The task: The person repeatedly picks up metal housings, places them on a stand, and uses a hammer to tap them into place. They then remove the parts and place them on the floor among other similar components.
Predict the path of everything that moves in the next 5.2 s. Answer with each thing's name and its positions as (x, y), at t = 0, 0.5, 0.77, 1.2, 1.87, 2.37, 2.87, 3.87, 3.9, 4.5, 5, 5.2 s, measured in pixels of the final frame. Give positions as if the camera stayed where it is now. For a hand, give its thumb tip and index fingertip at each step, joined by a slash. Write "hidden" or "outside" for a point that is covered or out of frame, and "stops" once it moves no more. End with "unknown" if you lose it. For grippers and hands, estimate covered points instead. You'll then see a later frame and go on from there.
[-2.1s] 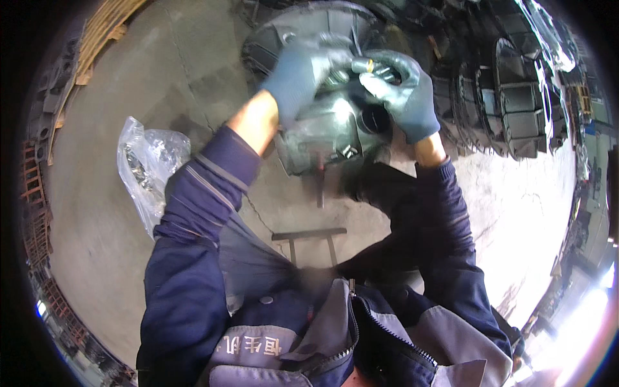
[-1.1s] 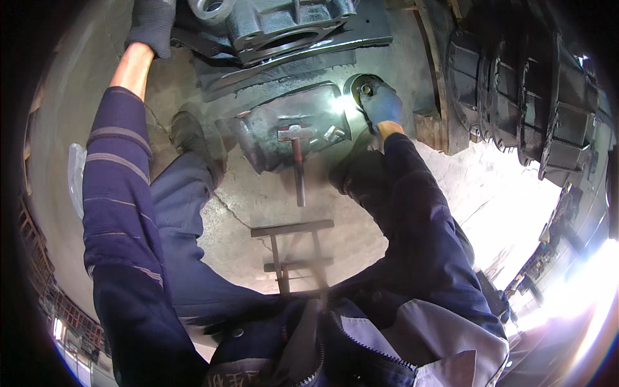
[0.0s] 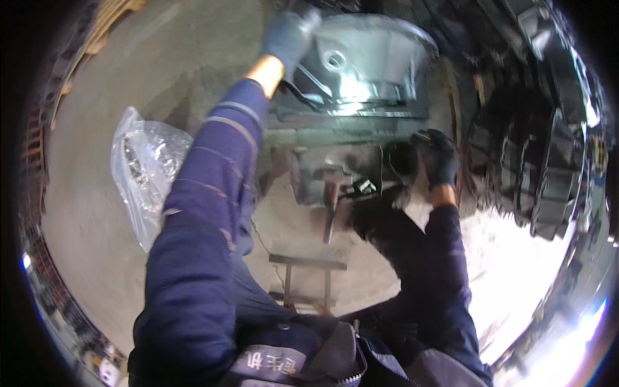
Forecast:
gray cast metal bell housing: (360, 63) (351, 63) (350, 64) (345, 66) (346, 67) (354, 63) (351, 86) (359, 65) (358, 65) (360, 68) (355, 66) (357, 71)
red-handled hammer: (333, 198) (333, 198) (333, 198) (333, 198) (333, 198) (333, 198) (333, 197) (443, 60) (423, 60) (372, 65) (385, 76) (373, 150)
small brass-lined bushing: (422, 136) (358, 56) (353, 54) (348, 53) (345, 57) (339, 57) stops
left hand: (315, 11)/(306, 23) (324, 14)/(314, 31) (322, 14)/(311, 34) (324, 15)/(315, 34) (325, 17)/(318, 34) (326, 19)/(317, 34) (315, 12)/(304, 22) (322, 20)/(314, 31) (321, 19)/(314, 31) (323, 20)/(316, 26) stops
right hand: (418, 139)/(423, 131) (362, 70)/(367, 50) (350, 67)/(359, 49) (350, 67)/(354, 47) (349, 69)/(355, 49) (358, 92)/(369, 71) (321, 214)/(324, 222) (410, 127)/(418, 124) (396, 122)/(409, 120) (383, 115)/(402, 114) (382, 125)/(399, 131) (362, 190)/(360, 196)

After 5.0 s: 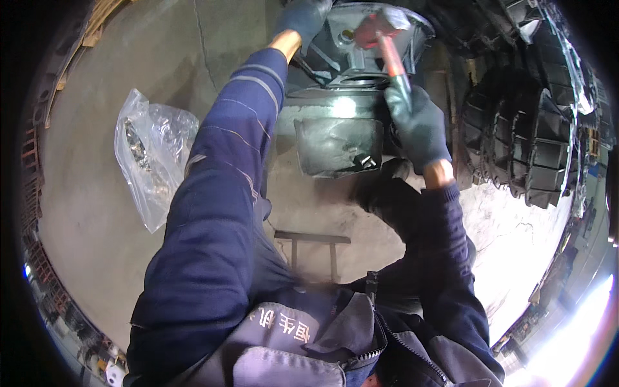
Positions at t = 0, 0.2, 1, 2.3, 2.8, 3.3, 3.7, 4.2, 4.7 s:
gray cast metal bell housing: (358, 46) (360, 51) (344, 70) (353, 67) (354, 61) (367, 47) (364, 45) (360, 47) (344, 70)
red-handled hammer: (390, 53) (378, 120) (328, 161) (326, 171) stops
steel driver punch: (363, 161) hidden hidden hidden hidden hidden (356, 149) (355, 33) (355, 35)
left hand: (329, 2)/(317, 9) (329, 3)/(318, 8) outside (320, 3)/(307, 10) outside outside/(311, 13) outside/(313, 11) (329, 2)/(318, 14) (331, 2)/(316, 8)
right hand: (388, 94)/(402, 101) (370, 156)/(367, 162) (334, 165)/(332, 169) (353, 152)/(362, 152) (349, 153)/(352, 154) (345, 149)/(352, 147) (353, 143)/(357, 142) (370, 34)/(375, 18) (360, 83)/(379, 69)

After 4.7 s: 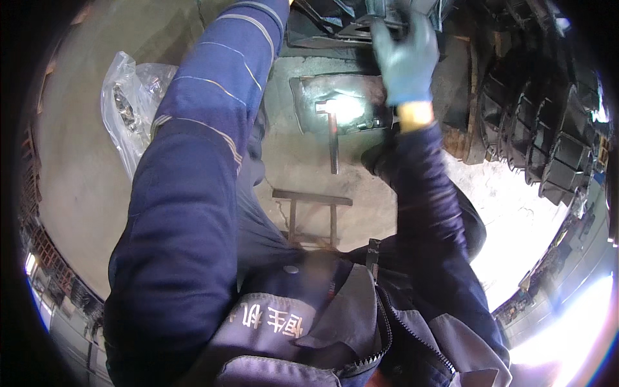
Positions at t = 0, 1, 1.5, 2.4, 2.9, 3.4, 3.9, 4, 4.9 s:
gray cast metal bell housing: (358, 19) outside stops
red-handled hammer: (333, 131) (473, 38) outside outside outside (415, 1) outside outside hidden
right hand: (377, 34)/(401, 21) (451, 95)/(452, 84) (478, 41)/(492, 42) (433, 41)/(444, 39) (429, 46)/(437, 47) (425, 49)/(437, 44) (453, 44)/(462, 46) (446, 47)/(457, 48) unknown

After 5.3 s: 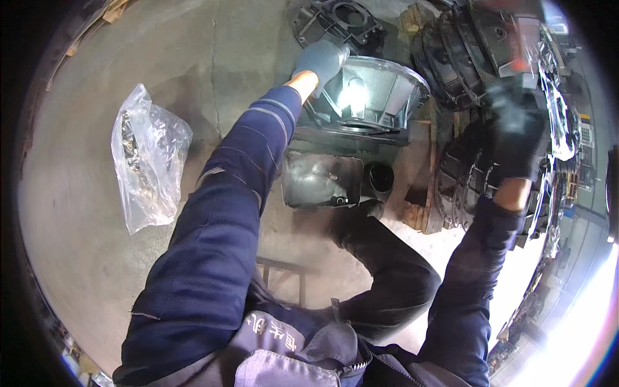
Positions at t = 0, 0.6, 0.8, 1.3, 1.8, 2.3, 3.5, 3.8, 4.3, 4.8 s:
gray cast metal bell housing: (368, 94) (367, 96) (366, 96) (367, 97) (363, 99) (361, 101) (353, 100) (364, 96) (363, 105) (369, 92)
red-handled hammer: (522, 48) (570, 70) (378, 103) (461, 87) (342, 179) (318, 205) stops
left hand: (347, 48)/(333, 57) (349, 52)/(334, 60) (347, 52)/(334, 61) (347, 52)/(334, 58) (339, 47)/(324, 55) (315, 42)/(311, 53) (301, 58)/(296, 69) (325, 46)/(316, 53) (323, 54)/(313, 56) (405, 61)/(374, 51)
right hand: (493, 98)/(492, 93) (507, 98)/(504, 100) (399, 134)/(406, 129) (417, 123)/(419, 116) (327, 207)/(333, 208) (326, 181)/(337, 179) (334, 145)/(337, 139) (349, 130)/(339, 120) (375, 132)/(365, 122) (392, 129)/(367, 112)

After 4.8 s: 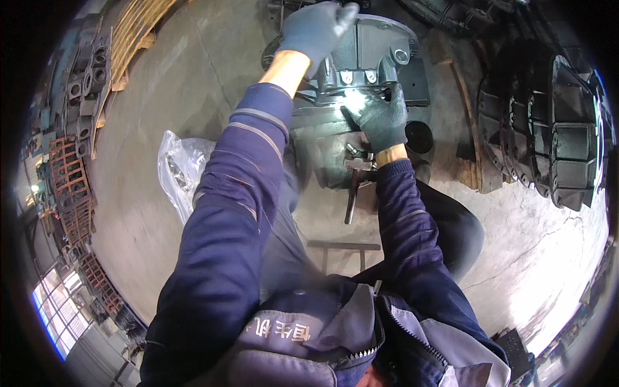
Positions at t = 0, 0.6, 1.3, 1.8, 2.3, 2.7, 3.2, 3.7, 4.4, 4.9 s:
gray cast metal bell housing: (348, 58) (354, 65) (355, 81) (354, 80) (368, 67) (364, 72) (345, 65) stops
small brass-lined bushing: hidden hidden hidden (383, 151) (404, 133) (432, 108) (416, 118) (418, 107) (421, 116) (415, 108)
left hand: (356, 10)/(332, 15) (321, 18)/(311, 32) (326, 9)/(316, 28) (321, 12)/(308, 23) (324, 15)/(312, 33) (362, 27)/(351, 25) (413, 110)/(430, 101) (400, 97)/(416, 85) (418, 116)/(440, 96) (406, 94)/(415, 73)
right hand: (396, 85)/(364, 76) (392, 90)/(369, 80) (397, 143)/(393, 147) (376, 159)/(381, 156) (367, 153)/(370, 155) (414, 113)/(421, 111) (417, 125)/(432, 106) (416, 118)/(436, 85) (423, 118)/(421, 98) (415, 116)/(425, 92)

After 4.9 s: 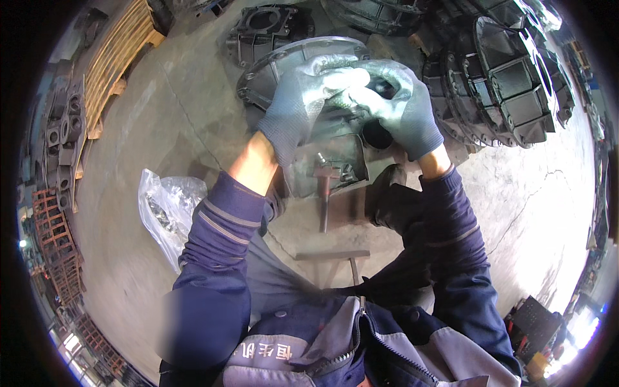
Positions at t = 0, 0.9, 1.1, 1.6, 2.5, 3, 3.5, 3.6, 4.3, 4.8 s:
gray cast metal bell housing: (295, 72) (295, 72) (295, 72) (309, 83) (312, 82) (312, 82) (316, 74) stops
small brass-lined bushing: (356, 85) (359, 86) (360, 89) (394, 128) (374, 138) (374, 136) (393, 105) (391, 87) (356, 60) (355, 63)
left hand: (344, 73)/(350, 58) (349, 89)/(351, 61) (350, 96)/(354, 67) (316, 37)/(289, 51) (307, 30)/(288, 54) (306, 29)/(290, 53) (306, 34)/(293, 47) stops
right hand: (357, 91)/(362, 72) (364, 93)/(361, 76) (362, 99)/(362, 83) (389, 131)/(395, 123) (372, 137)/(378, 137) (371, 144)/(379, 137) (386, 109)/(391, 103) (387, 93)/(391, 85) (356, 66)/(360, 56) (350, 69)/(356, 59)

